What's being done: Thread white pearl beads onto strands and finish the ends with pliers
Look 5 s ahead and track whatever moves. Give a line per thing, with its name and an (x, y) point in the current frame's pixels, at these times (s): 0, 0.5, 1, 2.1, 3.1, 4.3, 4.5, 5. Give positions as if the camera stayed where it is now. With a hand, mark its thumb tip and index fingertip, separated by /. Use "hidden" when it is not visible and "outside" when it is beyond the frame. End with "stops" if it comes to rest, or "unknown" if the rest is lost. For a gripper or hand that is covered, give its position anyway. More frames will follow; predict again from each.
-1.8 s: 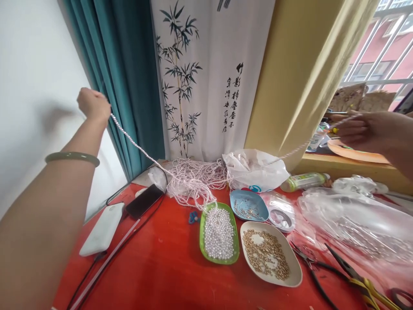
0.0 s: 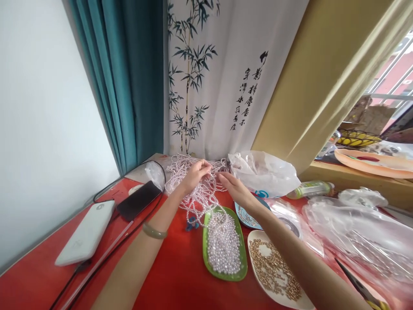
white pearl bead strands: (197, 188) (198, 188) (197, 183) (199, 180) (201, 182) (204, 192) (205, 192) (196, 186)
left hand: (213, 167)/(211, 169) (213, 166)/(212, 167) (184, 151)/(183, 153) (211, 172)/(210, 172) (218, 175)/(216, 176) (213, 167)/(211, 168) (208, 163)/(204, 165) (183, 152)/(177, 152)
right hand: (221, 177)/(216, 178) (213, 172)/(214, 182) (215, 186)/(214, 197) (216, 186)/(215, 199) (228, 186)/(228, 195) (223, 200)/(220, 211) (226, 206)/(224, 219) (225, 210)/(227, 225)

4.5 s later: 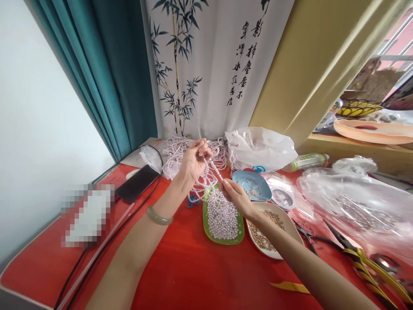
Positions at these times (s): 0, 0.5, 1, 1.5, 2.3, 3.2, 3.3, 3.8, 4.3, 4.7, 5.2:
white pearl bead strands: (203, 170) (193, 165) (198, 169) (194, 164) (195, 165) (204, 159) (198, 160) (194, 157) (198, 165) stops
left hand: (203, 140)/(200, 142) (176, 130)/(169, 131) (196, 137)/(192, 138) (208, 144)/(204, 145) (181, 130)/(175, 126) (255, 187)/(251, 188) (260, 203)/(253, 201) (222, 161)/(218, 164) (219, 147)/(217, 149) (222, 135)/(219, 139) (208, 127)/(207, 130)
right hand: (224, 181)/(223, 193) (224, 185)/(226, 198) (222, 201)/(222, 207) (220, 176)/(221, 174) (227, 192)/(226, 199) (221, 158)/(223, 165) (222, 157)/(223, 160) (227, 151)/(230, 154) (222, 154)/(221, 156) (224, 142)/(221, 148) (226, 154)/(223, 163)

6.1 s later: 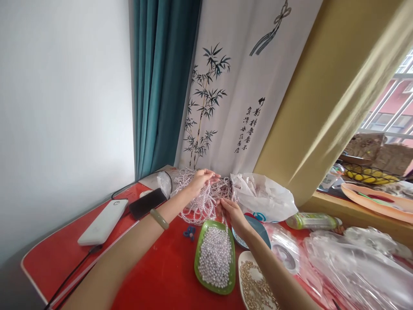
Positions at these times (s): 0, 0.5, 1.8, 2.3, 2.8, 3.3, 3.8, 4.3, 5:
white pearl bead strands: (202, 200) (201, 202) (199, 205) (196, 207) (203, 198) (200, 193) (199, 193) (198, 192) (204, 194)
left hand: (215, 174)/(214, 175) (221, 189)/(217, 190) (219, 192)/(218, 190) (231, 195)/(228, 197) (223, 170)/(222, 171) (217, 151)/(215, 152) (223, 133)/(222, 135) (232, 117)/(231, 119) (210, 173)/(209, 175)
right hand: (220, 198)/(217, 205) (225, 198)/(225, 206) (231, 206)/(231, 213) (225, 204)/(221, 206) (223, 217)/(220, 224) (219, 233)/(217, 243) (218, 236)/(213, 239) (213, 193)/(213, 195) (232, 169)/(234, 167)

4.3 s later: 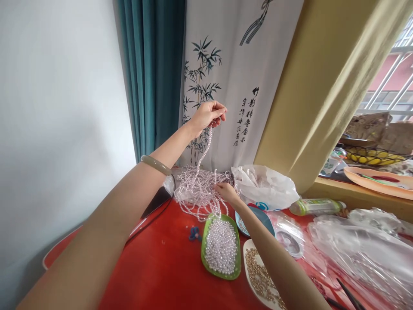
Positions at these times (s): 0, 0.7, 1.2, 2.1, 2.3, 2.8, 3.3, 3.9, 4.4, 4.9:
white pearl bead strands: (199, 187) (205, 189) (212, 187) (211, 187) (210, 187) (208, 189) stops
left hand: (225, 110)/(224, 113) (210, 168)/(209, 169) (218, 163)/(219, 164) (219, 169)/(217, 171) (220, 173)/(218, 174) (221, 175)/(219, 176) (220, 182)/(218, 184) (219, 190)/(218, 191) (206, 191)/(205, 192) (204, 185)/(203, 188)
right hand: (215, 187)/(215, 189) (231, 162)/(233, 160) (233, 159)/(236, 158) (223, 170)/(224, 175) (224, 173)/(224, 178) (220, 177)/(224, 182) (223, 175)/(227, 179) (225, 174)/(227, 178) (232, 176)/(233, 179) (232, 182)/(232, 189)

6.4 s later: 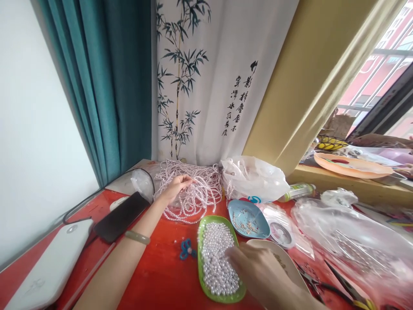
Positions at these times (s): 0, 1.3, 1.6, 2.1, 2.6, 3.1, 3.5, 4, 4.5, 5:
white pearl bead strands: (191, 191) (191, 194) (192, 194) (193, 194) (195, 194) (197, 193) (195, 190) (190, 189) (199, 188) (200, 192)
left hand: (194, 181)/(193, 183) (204, 187)/(201, 189) (204, 186)/(201, 188) (205, 188)/(202, 189) (204, 185)/(201, 187) (202, 179)/(200, 181) (217, 185)/(214, 185) (215, 178)/(215, 176) (199, 170)/(198, 165) (201, 173)/(200, 171)
right hand: (232, 259)/(234, 269) (209, 187)/(206, 189) (207, 186)/(207, 192) (209, 187)/(219, 196) (216, 189)/(226, 201) (225, 188)/(230, 200) (218, 184)/(217, 194) (218, 184)/(220, 195) (223, 194)/(226, 207) (227, 202)/(222, 205)

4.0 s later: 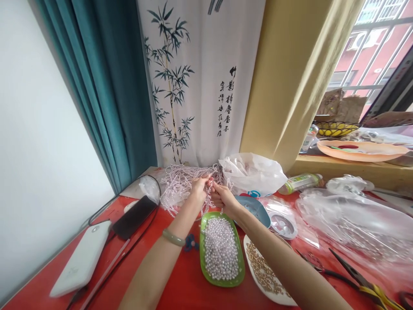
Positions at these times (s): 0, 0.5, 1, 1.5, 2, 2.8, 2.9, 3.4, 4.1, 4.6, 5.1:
white pearl bead strands: (188, 188) (197, 187) (197, 190) (191, 191) (196, 188) (192, 194) (192, 195) (196, 190) stops
left hand: (212, 177)/(211, 175) (197, 171)/(196, 166) (199, 173)/(198, 172) (209, 175)/(209, 174) (196, 148)/(195, 147) (213, 175)/(213, 174) (213, 175)/(213, 174) (197, 148)/(198, 146) (180, 153)/(181, 150) (172, 134)/(172, 132) (171, 130)/(172, 125)
right hand: (212, 181)/(215, 191) (216, 189)/(221, 201) (220, 196)/(218, 200) (211, 186)/(210, 194) (214, 192)/(213, 201) (211, 177)/(214, 187) (212, 179)/(213, 188) (213, 194)/(215, 205) (203, 241)/(202, 258) (211, 249)/(213, 267) (216, 262)/(215, 280)

